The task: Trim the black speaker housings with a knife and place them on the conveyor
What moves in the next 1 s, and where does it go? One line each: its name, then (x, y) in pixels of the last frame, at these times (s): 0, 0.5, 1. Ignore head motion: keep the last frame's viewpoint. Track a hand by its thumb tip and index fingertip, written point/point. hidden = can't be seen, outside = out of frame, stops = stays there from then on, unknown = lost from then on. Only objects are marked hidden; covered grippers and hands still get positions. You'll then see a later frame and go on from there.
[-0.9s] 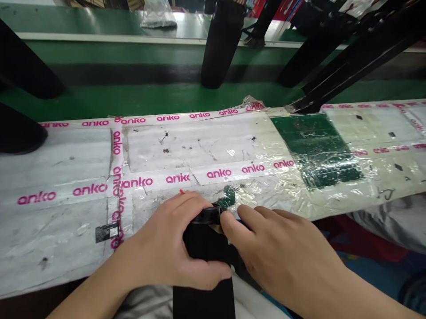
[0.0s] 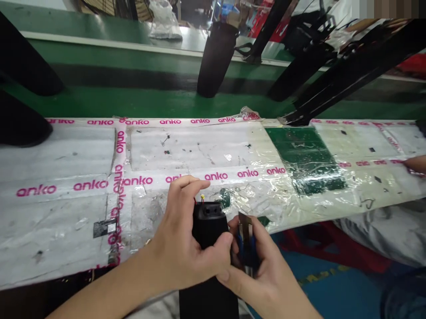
black speaker housing with wires: (210, 257) (210, 261) (193, 253)
blue utility knife: (248, 246) (245, 258) (211, 239)
left hand: (217, 232)/(209, 187) (220, 243)/(201, 188) (196, 244)/(201, 203)
right hand: (222, 260)/(225, 220) (234, 258)/(226, 216) (229, 240)/(210, 229)

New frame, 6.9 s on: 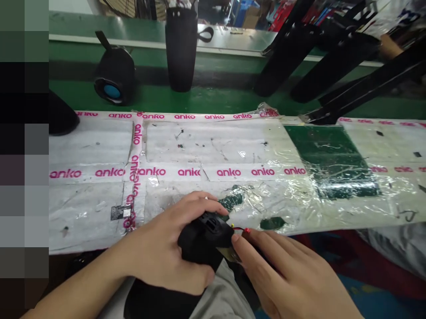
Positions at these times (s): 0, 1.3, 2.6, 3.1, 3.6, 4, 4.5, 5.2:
black speaker housing with wires: (186, 266) (204, 255) (159, 232) (163, 227) (163, 222) (162, 229) (159, 228) (158, 222)
blue utility knife: (234, 256) (246, 255) (210, 222) (186, 222) (193, 217) (199, 214) (190, 213) (195, 216)
left hand: (204, 276)/(226, 220) (209, 268)/(231, 232) (165, 232)/(152, 174) (165, 234)/(176, 183) (164, 222)/(174, 192) (167, 226)/(173, 186) (159, 233)/(172, 185) (165, 220)/(169, 188)
right hand: (257, 256)/(230, 241) (244, 253)/(230, 241) (212, 223)/(196, 217) (191, 228)/(187, 207) unknown

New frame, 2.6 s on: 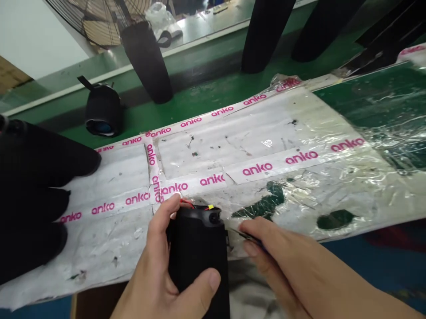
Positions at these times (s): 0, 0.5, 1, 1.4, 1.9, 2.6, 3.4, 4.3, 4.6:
black speaker housing with wires: (198, 261) (201, 255) (199, 247) (201, 258) (197, 255) (194, 249) (199, 248) (190, 248) (187, 241)
blue utility knife: (253, 239) (223, 239) (230, 233) (236, 228) (225, 229) (232, 232) (233, 226) (226, 227) (229, 226)
left hand: (204, 257)/(174, 198) (204, 259)/(202, 202) (200, 245)/(201, 209) (205, 250)/(199, 205) (198, 257)/(197, 205) (201, 244)/(196, 206) (204, 245)/(200, 207) (197, 250)/(185, 207) (196, 246)/(184, 204)
right hand: (255, 240)/(234, 235) (231, 245)/(220, 222) unknown

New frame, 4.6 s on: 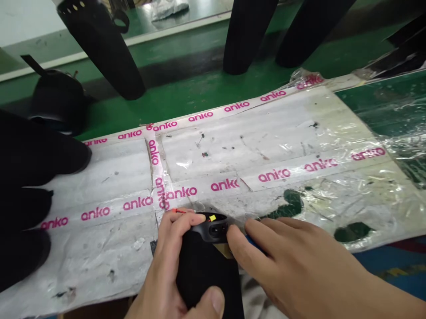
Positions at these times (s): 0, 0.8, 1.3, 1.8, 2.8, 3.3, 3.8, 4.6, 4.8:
black speaker housing with wires: (208, 268) (211, 303) outside outside (261, 312) outside (263, 318) (267, 306) (272, 300)
blue utility knife: (248, 241) (283, 248) (312, 254) (310, 263) (305, 285) (294, 268) (294, 268) (293, 270) (290, 263)
left hand: (220, 275)/(200, 218) (217, 274)/(182, 209) (158, 277)/(145, 226) (260, 316)/(213, 233) (277, 297)/(263, 238) (274, 284)/(278, 249) (268, 280)/(256, 239) (273, 287)/(272, 252) (274, 284)/(274, 244)
right hand: (260, 257)/(225, 236) (249, 243)/(229, 243) (310, 241)/(284, 225) unknown

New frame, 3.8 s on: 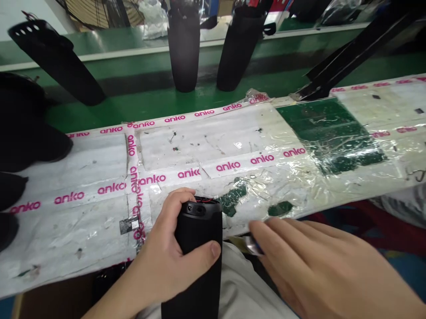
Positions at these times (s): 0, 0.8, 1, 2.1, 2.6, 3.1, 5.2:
black speaker housing with wires: (196, 257) (200, 249) (204, 245) (213, 242) (222, 242) (210, 249) (225, 243)
blue utility knife: (227, 228) (226, 228) (227, 226) (232, 227) (236, 218) (242, 225) (282, 231)
left hand: (208, 236)/(199, 204) (210, 241)/(208, 211) (211, 238)/(210, 206) (221, 233)/(216, 204) (222, 227)/(217, 199) (219, 235)/(219, 201) (233, 243)/(232, 192)

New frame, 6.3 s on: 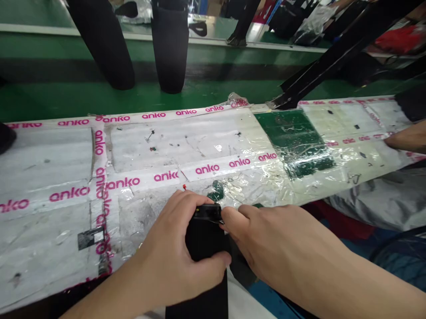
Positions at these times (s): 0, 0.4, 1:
blue utility knife: (226, 227) (294, 226) (237, 231)
left hand: (213, 247)/(215, 213) (224, 258)/(215, 203) (227, 263)/(218, 210)
right hand: (250, 234)/(235, 231) (279, 223)/(263, 206) (246, 226)/(232, 218)

